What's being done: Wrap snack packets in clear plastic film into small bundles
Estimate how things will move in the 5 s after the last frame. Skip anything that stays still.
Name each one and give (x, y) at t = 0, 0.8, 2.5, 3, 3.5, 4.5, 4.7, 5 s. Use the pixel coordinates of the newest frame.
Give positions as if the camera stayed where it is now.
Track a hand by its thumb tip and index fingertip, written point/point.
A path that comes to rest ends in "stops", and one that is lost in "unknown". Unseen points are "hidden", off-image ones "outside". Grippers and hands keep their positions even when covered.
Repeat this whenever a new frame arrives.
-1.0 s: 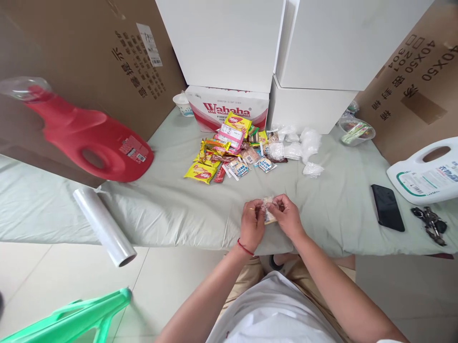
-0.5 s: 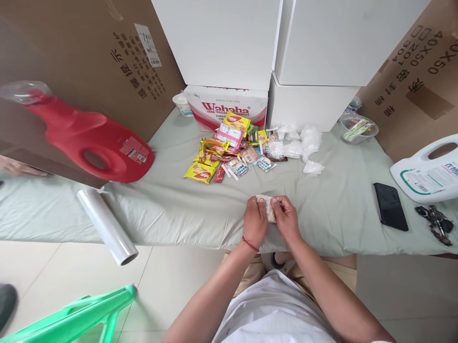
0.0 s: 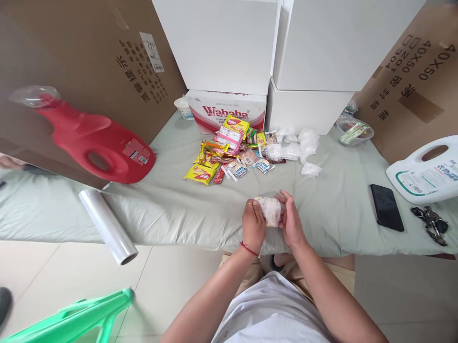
film-wrapped snack bundle: (269, 211) (271, 220) (338, 167) (349, 122) stops
clear plastic film sheet: (274, 152) (274, 152) (274, 152) (274, 152) (274, 150) (268, 172) (266, 169) (267, 175)
left hand: (258, 199)/(262, 209) (265, 203)/(265, 212) (221, 221)/(212, 227) (193, 234)/(178, 243) (258, 180)/(252, 178) (261, 179)/(258, 178) (249, 171)/(248, 170) (250, 172)/(251, 177)
right hand: (286, 198)/(276, 194) (280, 209)/(269, 208) (345, 163)/(352, 172) (336, 138)/(339, 141) (282, 151)/(281, 145) (272, 174)/(274, 176) (285, 168)/(286, 173) (286, 167)/(286, 170)

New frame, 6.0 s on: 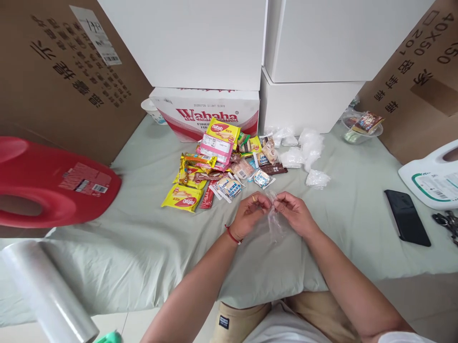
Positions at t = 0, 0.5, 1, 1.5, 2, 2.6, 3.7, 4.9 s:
clear plastic film sheet: (274, 219) (273, 209) (276, 212) (271, 205) (272, 210) (280, 208) (266, 213) (296, 256)
left hand: (271, 210)/(267, 209) (264, 201)/(260, 203) (265, 198)/(258, 188) (282, 213)/(275, 213) (276, 208)/(271, 210) (254, 190)/(250, 195) (257, 192)/(251, 198) (296, 242)/(281, 241)
right hand: (273, 204)/(273, 206) (279, 200)/(279, 201) (290, 188)/(291, 191) (278, 202)/(276, 188) (275, 208)/(274, 188) (314, 206)/(314, 196) (289, 214)/(262, 212) (291, 229)/(293, 231)

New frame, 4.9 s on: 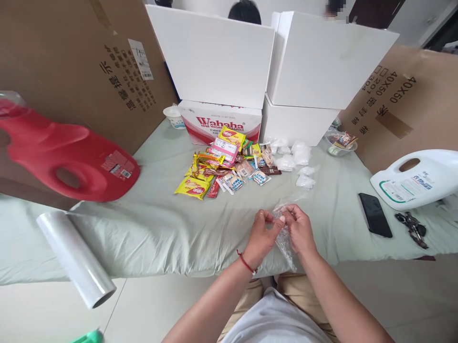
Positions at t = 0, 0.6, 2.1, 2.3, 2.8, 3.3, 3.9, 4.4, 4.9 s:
clear plastic film sheet: (284, 233) (280, 220) (263, 242) (263, 243) (268, 240) (271, 233) (259, 239) (259, 239) (256, 220)
left hand: (283, 217)/(273, 221) (264, 210)/(259, 210) (228, 219)/(228, 225) (229, 219)/(229, 226) (235, 226)/(233, 233) (256, 257)/(245, 229) (213, 255)/(213, 260) (215, 269)/(223, 269) (242, 213)/(240, 201)
right hand: (280, 208)/(282, 213) (283, 209)/(283, 209) (293, 240)/(293, 216) (289, 232)/(289, 205) (263, 203)/(263, 206) (256, 195)/(255, 196) (257, 198)/(258, 198) (243, 196)/(243, 198) (257, 169)/(252, 174)

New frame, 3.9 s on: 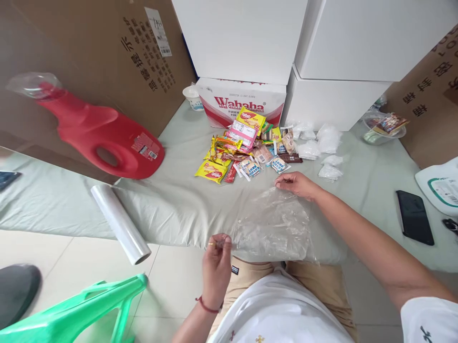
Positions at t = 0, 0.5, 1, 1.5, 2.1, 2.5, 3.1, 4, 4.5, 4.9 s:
clear plastic film sheet: (273, 226) (273, 226) (272, 205) (271, 218) (280, 225) (280, 222) (272, 227) stops
blue and white snack packet: (278, 165) (278, 165) (278, 165) (278, 165) (278, 165) (278, 165) (278, 165) (258, 168) (250, 165) (276, 171)
blue and white snack packet: (250, 168) (250, 168) (250, 168) (250, 168) (250, 168) (250, 168) (250, 168) (250, 168) (246, 168) (269, 171)
left hand: (229, 237)/(229, 241) (231, 253)/(238, 255) (258, 200)/(257, 188) (247, 198)/(245, 185) (253, 209)/(249, 193) (248, 205)/(242, 190) (244, 211)/(244, 195) stops
right hand: (275, 187)/(275, 186) (260, 183)/(259, 185) (278, 157)/(271, 161) (288, 200)/(288, 204) (290, 190)/(294, 182) (309, 188)/(307, 180) (285, 168)/(290, 160) (263, 176)/(256, 166) (252, 172)/(245, 160) (273, 181)/(273, 170)

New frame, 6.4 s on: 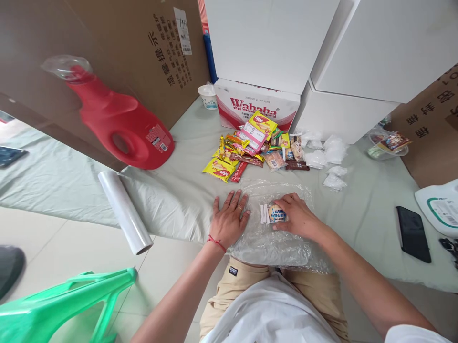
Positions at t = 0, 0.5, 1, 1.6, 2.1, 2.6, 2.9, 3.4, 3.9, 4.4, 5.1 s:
clear plastic film sheet: (277, 235) (281, 228) (280, 230) (279, 241) (288, 237) (276, 232) (266, 225) (257, 216) (275, 215) (289, 217) (273, 214)
blue and white snack packet: (277, 213) (276, 215) (276, 215) (276, 215) (277, 215) (277, 217) (272, 216) (270, 217) (275, 219) (275, 218) (268, 214)
left hand: (248, 212)/(248, 195) (238, 204)/(233, 188) (251, 198)/(261, 190) (232, 235)/(242, 236) (262, 220)/(275, 214) (266, 225)/(281, 229) (252, 221)/(263, 210) (239, 210)/(240, 216) (269, 217)/(279, 206) (267, 219)/(276, 210) (246, 210)/(240, 210)
right hand: (274, 226)/(272, 205) (273, 196)/(274, 190) (279, 201)/(276, 196) (302, 230)/(290, 228) (295, 262)/(286, 256) (296, 216)/(288, 217) (282, 206)/(279, 210) (280, 208)/(279, 214) (280, 209)/(279, 214) (308, 211)/(307, 200) (267, 219)/(264, 206)

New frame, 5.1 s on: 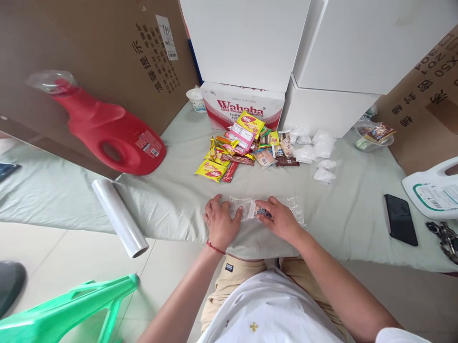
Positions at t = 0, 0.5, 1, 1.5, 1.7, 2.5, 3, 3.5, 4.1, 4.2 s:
clear plastic film sheet: (263, 210) (281, 209) (283, 211) (276, 212) (276, 210) (271, 209) (259, 203) (269, 205) (275, 216) (274, 219)
blue and white snack packet: (262, 212) (266, 211) (266, 212) (261, 212) (262, 211) (253, 212) (257, 206) (268, 207) (274, 219) (273, 222)
blue and white snack packet: (260, 212) hidden hidden hidden hidden hidden hidden (268, 207) (275, 219) (273, 222)
left hand: (239, 209)/(233, 209) (267, 204)/(266, 213) (264, 211)/(266, 201) (265, 210)/(258, 207) (265, 210)/(258, 207) (263, 211)/(249, 203) (256, 207)/(251, 198) (259, 210)/(248, 191) (280, 218)/(277, 207) (280, 215)/(277, 208)
right hand: (259, 215)/(255, 203) (264, 217)/(260, 192) (298, 197)/(300, 195) (285, 202)/(290, 198) (285, 205)/(285, 207) (282, 202)/(286, 207) (257, 218)/(252, 203) (279, 204)/(272, 194) (280, 208)/(272, 210) (277, 210)/(273, 213)

